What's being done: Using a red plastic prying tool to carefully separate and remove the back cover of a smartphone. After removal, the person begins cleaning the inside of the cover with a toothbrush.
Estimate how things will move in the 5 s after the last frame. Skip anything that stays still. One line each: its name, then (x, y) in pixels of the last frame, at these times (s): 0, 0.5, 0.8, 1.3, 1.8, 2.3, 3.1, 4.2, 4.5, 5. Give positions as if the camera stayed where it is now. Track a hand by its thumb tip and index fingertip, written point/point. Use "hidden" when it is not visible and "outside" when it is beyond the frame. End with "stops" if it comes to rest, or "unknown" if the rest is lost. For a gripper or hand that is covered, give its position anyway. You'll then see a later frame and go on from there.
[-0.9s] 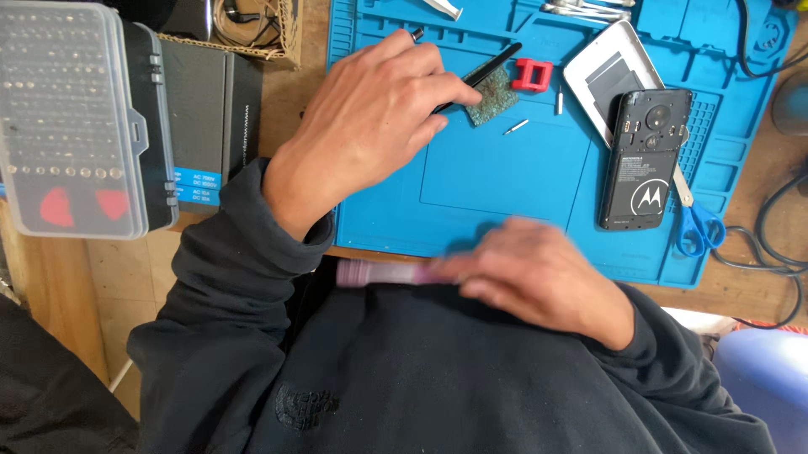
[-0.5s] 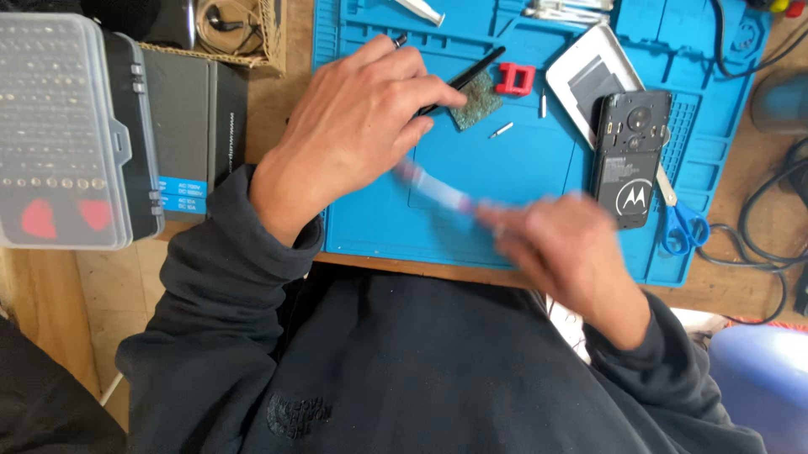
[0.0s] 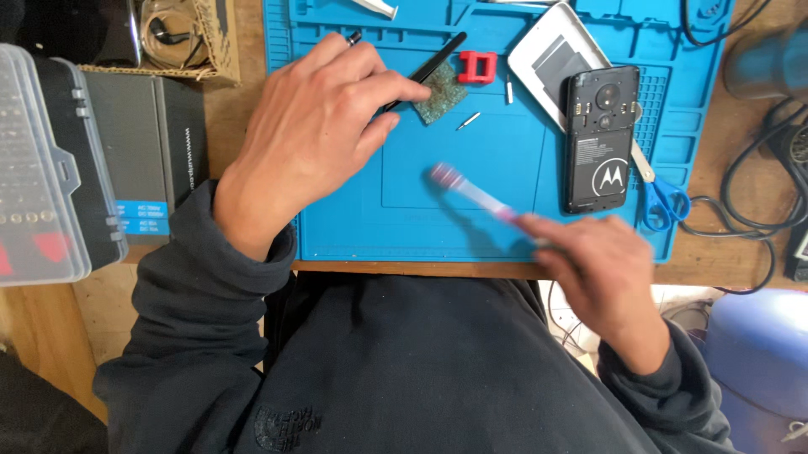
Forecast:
pink and white toothbrush: (508, 214) (550, 226) (560, 190) (500, 179) (477, 167) (440, 194) (503, 262) (523, 173) (504, 173) (695, 145)
small green square pad: (439, 95) (439, 95) (439, 95) (437, 86) (439, 69) (441, 64) (442, 85) stops
black tweezers: (425, 71) (425, 71) (425, 71) (425, 71) (428, 53) (430, 48) (430, 62) (437, 65) stops
left hand: (396, 114)/(419, 90) (397, 110)/(422, 88) (409, 129)/(419, 94) (424, 100)/(410, 90) (417, 65)/(405, 74) (418, 66)/(408, 75) (420, 97)/(413, 98) (413, 134)/(444, 102) (405, 130)/(429, 95) (462, 146)/(495, 107)
right hand: (537, 266)/(516, 242) (572, 283)/(559, 259) (572, 252)/(564, 221) (532, 223)/(518, 187) (501, 221)/(483, 185) (476, 239)/(447, 209) (560, 278)/(525, 254) (553, 229)/(535, 197) (535, 233)/(513, 204) (677, 237)/(706, 184)

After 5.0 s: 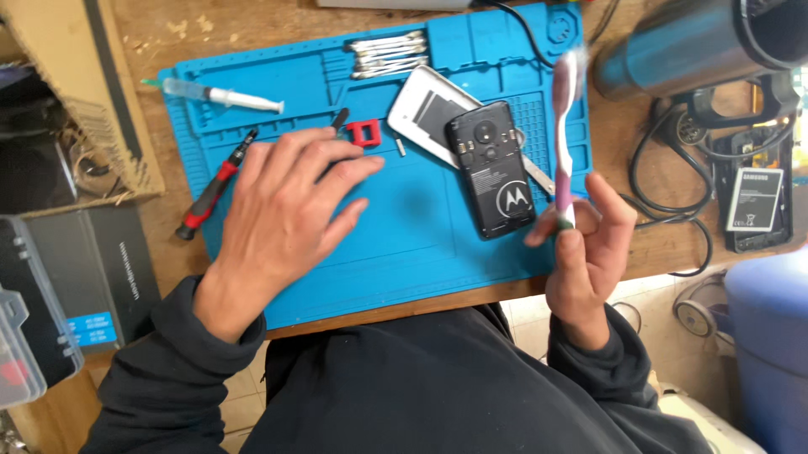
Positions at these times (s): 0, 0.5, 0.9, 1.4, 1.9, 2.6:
pink and white toothbrush: (563, 158) (490, 171) (505, 154) (479, 145) (454, 153) (432, 154)
black Motorola smartphone: (494, 169) (494, 169) (496, 172) (398, 227) (388, 229) (396, 235)
left hand: (362, 202)/(374, 165) (486, 223)/(494, 110) (490, 214)/(507, 115) (385, 208)/(393, 182) (366, 212)/(365, 178) (370, 212)/(368, 185)
right hand: (569, 243)/(587, 188) (545, 243)/(533, 205) (556, 233)/(538, 202) (532, 226)/(518, 194) (511, 211)/(497, 189) (487, 207)/(459, 198)

